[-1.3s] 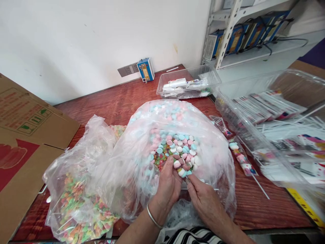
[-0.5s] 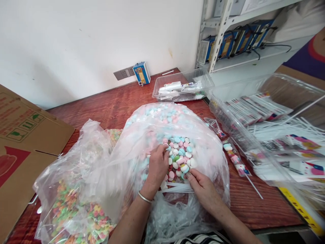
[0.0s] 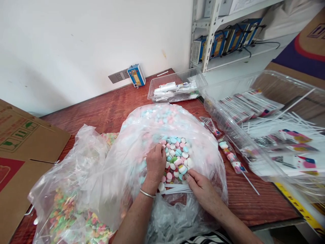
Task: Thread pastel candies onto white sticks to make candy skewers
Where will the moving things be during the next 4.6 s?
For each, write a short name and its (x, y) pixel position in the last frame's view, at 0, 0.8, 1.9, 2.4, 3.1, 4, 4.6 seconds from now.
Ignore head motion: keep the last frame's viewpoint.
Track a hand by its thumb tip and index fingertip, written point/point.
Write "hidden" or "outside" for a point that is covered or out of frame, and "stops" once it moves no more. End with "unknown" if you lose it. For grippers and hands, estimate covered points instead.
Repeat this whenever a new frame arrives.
candy skewer with blue and pink marshmallows: (182, 169) (187, 161) (183, 173) (182, 171) (175, 171) (172, 179) (128, 162)
blue and white marshmallow: hidden (167, 149) (169, 154) (172, 156) hidden (169, 174) hidden
left hand: (162, 149)/(164, 149) (169, 150)/(168, 146) (170, 155)/(168, 151) (173, 159)/(173, 154) (166, 150)/(170, 154) (165, 159)/(165, 158) (132, 163)/(125, 153)
right hand: (187, 176)/(186, 183) (187, 169)/(187, 175) (188, 180)/(190, 192) (186, 179)/(187, 188) (180, 178)/(178, 187) (175, 181)/(172, 190) (182, 178)/(181, 183)

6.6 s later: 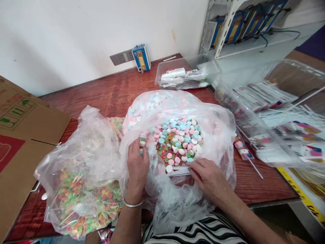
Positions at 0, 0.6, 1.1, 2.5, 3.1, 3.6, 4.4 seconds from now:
white skewer stick: hidden (178, 171) (183, 169) (196, 163) (200, 161) (192, 167) (190, 168)
pink and white marshmallow: hidden hidden hidden (178, 161) (181, 162) (179, 154) (180, 156)
left hand: (144, 147)/(142, 136) (164, 163)/(166, 156) (175, 167)/(176, 163) (177, 163)/(179, 160) (181, 163)/(182, 162) (183, 157)/(178, 151) (184, 159)/(180, 153)
right hand: (191, 168)/(187, 167) (191, 176)/(189, 179) (194, 174)/(192, 178) (200, 166)/(193, 163) (205, 168)/(196, 161) (203, 180)/(190, 165) (198, 178)/(187, 166)

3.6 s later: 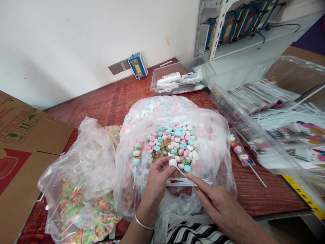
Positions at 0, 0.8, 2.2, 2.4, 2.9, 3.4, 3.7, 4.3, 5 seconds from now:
white skewer stick: (186, 176) (184, 177) (179, 173) (180, 170) (172, 172) (177, 173) (176, 176) (175, 175) (185, 168)
pink and white marshmallow: (173, 163) (175, 164) (181, 175) (179, 169) (171, 170) (176, 172) (175, 176) (175, 175) (185, 168)
green gummy candy: hidden hidden hidden hidden hidden hidden (165, 168) (169, 170) (182, 163)
left hand: (176, 166)/(172, 159) (178, 168)/(175, 161) (182, 182)/(185, 169) (162, 166)/(165, 157) (165, 165)/(166, 163) (161, 168)/(165, 166) (164, 163)/(165, 163) (167, 171)/(170, 169) (168, 164)/(170, 165)
right hand: (197, 191)/(184, 174) (192, 189)/(182, 174) (186, 179)/(184, 184) (184, 175)/(185, 182) (176, 174)/(177, 182) (181, 177)/(181, 184) (181, 182)/(183, 191) (181, 179)/(179, 188) (187, 172)/(190, 182)

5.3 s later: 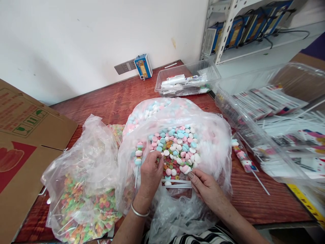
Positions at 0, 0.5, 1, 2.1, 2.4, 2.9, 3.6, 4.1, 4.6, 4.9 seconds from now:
white skewer stick: (186, 169) (188, 169) (188, 168) (186, 164) (187, 161) (185, 175) (183, 172) (178, 176) (181, 175) (181, 175)
pink and white marshmallow: (186, 169) (188, 169) (188, 168) (186, 164) (186, 159) (183, 171) (183, 171) (178, 176) (181, 175) (181, 175)
green gummy candy: (184, 165) (186, 164) (186, 163) (183, 159) (182, 162) (181, 166) (180, 167) (174, 172) (178, 170) (177, 171)
pink and white marshmallow: hidden hidden (175, 146) (179, 152) (183, 155) (178, 162) (177, 163) (170, 169) (174, 166) (174, 167)
left hand: (161, 158)/(162, 157) (171, 146)/(175, 145) (173, 149)/(177, 143) (181, 155)/(180, 150) (181, 160)/(181, 153) (175, 153)/(181, 158) (158, 159)/(159, 158) (164, 163)/(163, 164) (163, 164)/(167, 162) (163, 160)/(165, 159)
right hand: (188, 173)/(190, 183) (190, 173)/(192, 182) (191, 172)/(192, 181) (188, 168)/(189, 178) (186, 162)/(185, 169) (189, 181)/(186, 185) (188, 177)/(188, 186) (183, 180)/(183, 189) (185, 180)/(185, 188) (187, 181)/(186, 189)

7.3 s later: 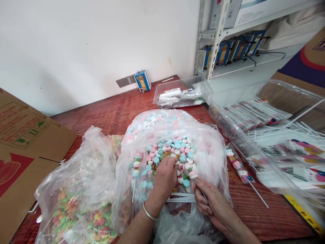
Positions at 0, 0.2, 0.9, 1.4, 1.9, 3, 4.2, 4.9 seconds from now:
white skewer stick: (193, 176) (191, 175) (185, 181) (181, 188) (181, 187) (181, 186) (122, 169) (131, 180)
pink and white marshmallow: (193, 175) (191, 175) (186, 180) (181, 188) (181, 187) (181, 186) hidden (131, 179)
green gummy candy: (191, 170) (189, 171) (183, 176) (176, 183) (178, 182) (178, 181) hidden hidden
pink and white marshmallow: (188, 166) (186, 167) (180, 171) (173, 179) (174, 177) (175, 176) hidden (132, 171)
blue and white marshmallow: hidden (157, 161) (159, 162) (164, 165) (165, 165) (169, 168) (122, 160) (132, 162)
left hand: (174, 163)/(178, 162) (158, 161)/(158, 160) (161, 162)/(159, 161) (165, 167)/(163, 161) (167, 169)/(164, 161) (171, 170)/(169, 166) (129, 160)/(127, 154) (156, 177)/(160, 178)
right hand: (194, 178)/(193, 189) (193, 179)/(191, 190) (186, 184)/(185, 196) (183, 192)/(183, 207) (184, 191)/(183, 206) (181, 189)/(180, 202) (178, 183)/(178, 188) (196, 190)/(191, 187)

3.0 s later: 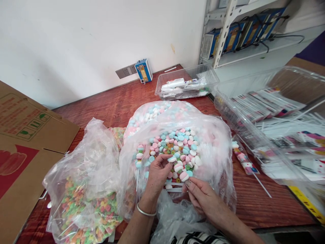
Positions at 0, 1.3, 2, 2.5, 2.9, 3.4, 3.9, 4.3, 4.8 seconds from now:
white skewer stick: (184, 176) (125, 160) (135, 170) stops
white skewer stick: hidden hidden (179, 172) (182, 172) (199, 170) (201, 169) (201, 171) (200, 171) (195, 167)
pink and white marshmallow: (184, 176) hidden (135, 170) stops
pink and white marshmallow: (178, 167) hidden (135, 162) stops
blue and white marshmallow: (172, 159) (125, 152) (135, 154) stops
pink and white marshmallow: hidden hidden hidden hidden hidden hidden hidden (181, 145) (186, 157)
left hand: (174, 161)/(172, 158) (132, 152)/(130, 146) (160, 168)/(163, 169) (175, 167)/(173, 168) (169, 157)/(171, 154) (171, 141)/(172, 141) (180, 142)/(181, 142) (182, 145)/(180, 145) (190, 160)/(184, 154)
right hand: (184, 180)/(183, 192) (181, 174)/(181, 179) (199, 180)/(194, 178) (195, 184)/(189, 179) (202, 175)/(196, 171) (205, 175)/(199, 174) (205, 176)/(198, 176) (204, 175)/(197, 175) (197, 172)/(188, 158)

